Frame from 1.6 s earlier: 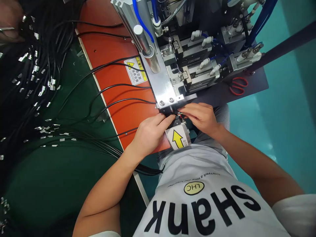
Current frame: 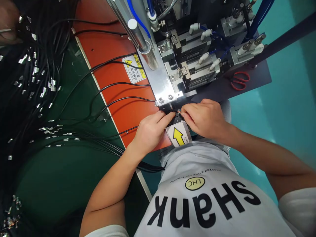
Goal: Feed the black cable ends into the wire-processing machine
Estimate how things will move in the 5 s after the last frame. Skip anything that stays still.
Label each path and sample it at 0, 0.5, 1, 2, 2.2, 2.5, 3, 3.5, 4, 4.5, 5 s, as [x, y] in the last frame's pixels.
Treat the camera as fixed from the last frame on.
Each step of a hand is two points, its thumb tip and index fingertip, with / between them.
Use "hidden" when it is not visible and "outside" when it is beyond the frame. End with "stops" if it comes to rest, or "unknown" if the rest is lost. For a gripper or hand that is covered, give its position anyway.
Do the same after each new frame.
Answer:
black cable: [127, 130] [127, 131] [128, 132] [126, 123] [126, 119] [110, 99] [126, 96] stops
black cable: hidden hidden hidden hidden hidden hidden [120, 159] [98, 161] [106, 151] [114, 147] [119, 146]
left hand: [166, 121]/[174, 114] [166, 121]/[175, 114] [166, 121]/[170, 116] [153, 138]/[155, 122] [149, 134]/[152, 118] [135, 115]/[144, 104] [146, 175]/[145, 178] [151, 189]/[153, 188] [159, 144]/[164, 140] [178, 149]/[180, 152] [180, 138]/[177, 139]
right hand: [184, 112]/[185, 115] [184, 111]/[185, 113] [188, 109]/[184, 107] [188, 103]/[186, 110] [197, 104]/[192, 108] [204, 108]/[200, 109] [208, 119]/[205, 120] [210, 123]/[206, 123] [183, 142]/[177, 133] [184, 141]/[182, 142] [191, 136]/[184, 131]

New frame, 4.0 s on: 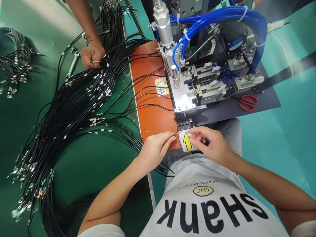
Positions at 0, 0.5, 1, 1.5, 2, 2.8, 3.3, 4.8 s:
black cable: [138, 136] [145, 133] [149, 133] [149, 133] [150, 133] [149, 132] [149, 135] [147, 137]
left hand: [173, 139]/[176, 138] [187, 142]/[189, 147] [190, 135]/[187, 137] [190, 135]/[187, 135] [190, 136]/[189, 137] [188, 134]/[188, 131] [189, 132]/[185, 132] [188, 131]/[186, 132]
right hand: [191, 141]/[188, 133] [192, 139]/[191, 140] [198, 135]/[193, 130] [193, 134]/[193, 132] [193, 133]/[193, 132] [190, 134]/[191, 134] [188, 135]/[190, 136] [187, 135]/[189, 136]

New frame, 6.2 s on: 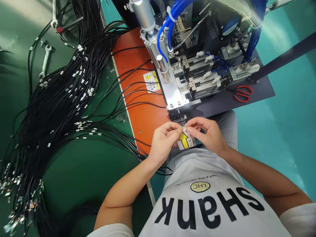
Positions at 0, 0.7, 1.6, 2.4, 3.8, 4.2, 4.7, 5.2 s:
black cable: [139, 141] [139, 141] [135, 117] stops
left hand: [183, 128]/[180, 130] [184, 129]/[181, 131] [170, 125]/[178, 120] [171, 124]/[178, 118] [173, 123]/[180, 117] [173, 124]/[180, 117] [172, 124]/[179, 118] [172, 124]/[178, 119]
right hand: [186, 128]/[185, 128] [185, 128]/[184, 130] [187, 113]/[188, 117] [187, 113]/[188, 116] [189, 115]/[188, 119] [190, 116]/[189, 118] [186, 113]/[185, 114] [186, 112]/[188, 116]

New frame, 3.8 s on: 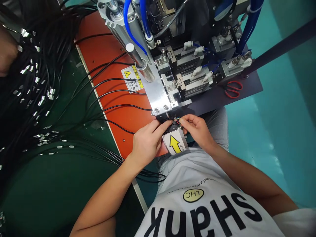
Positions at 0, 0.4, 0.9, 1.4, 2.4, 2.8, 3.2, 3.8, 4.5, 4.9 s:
black cable: [118, 125] [117, 125] [116, 125] [117, 124] [116, 125] [119, 118] [119, 120] [108, 108] [119, 111] [119, 111]
black cable: hidden hidden hidden hidden hidden hidden hidden hidden [115, 153] [108, 153]
left hand: [162, 130]/[170, 122] [162, 131]/[170, 122] [161, 131]/[169, 123] [160, 131]/[167, 124] [158, 139]/[164, 127] [152, 141]/[157, 126] [146, 143]/[152, 128] [135, 142]/[143, 130] [161, 166]/[164, 161] [161, 156]/[161, 147]
right hand: [180, 119]/[179, 123] [181, 121]/[179, 123] [176, 117]/[176, 118] [175, 116]/[178, 120] [175, 117]/[178, 121] [176, 117]/[178, 121] [175, 117]/[178, 121] [200, 116]/[195, 117] [206, 131]/[199, 131] [170, 161]/[169, 158]

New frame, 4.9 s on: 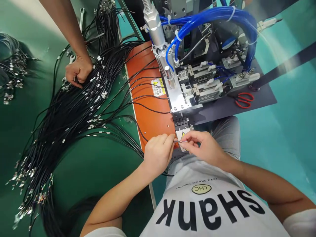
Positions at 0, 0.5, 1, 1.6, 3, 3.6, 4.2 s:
left hand: [175, 142]/[175, 136] [179, 141]/[183, 137] [181, 139]/[184, 133] [182, 134]/[183, 134] [183, 131]/[182, 133] [184, 132]/[184, 132] [175, 127]/[182, 122]
right hand: [181, 145]/[181, 144] [191, 136]/[192, 137] [184, 137]/[185, 137] [183, 136]/[187, 138] [189, 132]/[183, 130] [187, 129]/[186, 132] [190, 116]/[190, 119]

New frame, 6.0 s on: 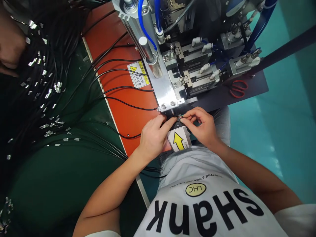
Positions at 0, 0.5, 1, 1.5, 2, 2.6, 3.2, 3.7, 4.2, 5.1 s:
black cable: [126, 137] [127, 137] [127, 138] [126, 138] [125, 139] [122, 129] [129, 115] stops
black cable: hidden hidden hidden hidden hidden hidden [120, 164] [118, 162] [156, 143] [132, 162]
left hand: [170, 127]/[175, 119] [167, 126]/[176, 120] [166, 126]/[176, 120] [167, 126]/[172, 122] [162, 137]/[164, 123] [152, 134]/[157, 118] [144, 182]/[141, 185] [169, 166]/[175, 159] [151, 149]/[154, 142] [178, 148]/[183, 141]
right hand: [184, 119]/[185, 118] [182, 115]/[182, 117] [183, 114]/[183, 116] [188, 117]/[183, 114] [180, 113]/[183, 119] [195, 111]/[189, 118] [209, 124]/[202, 125] [199, 133]/[196, 135] [178, 156]/[176, 140] [188, 141]/[188, 138]

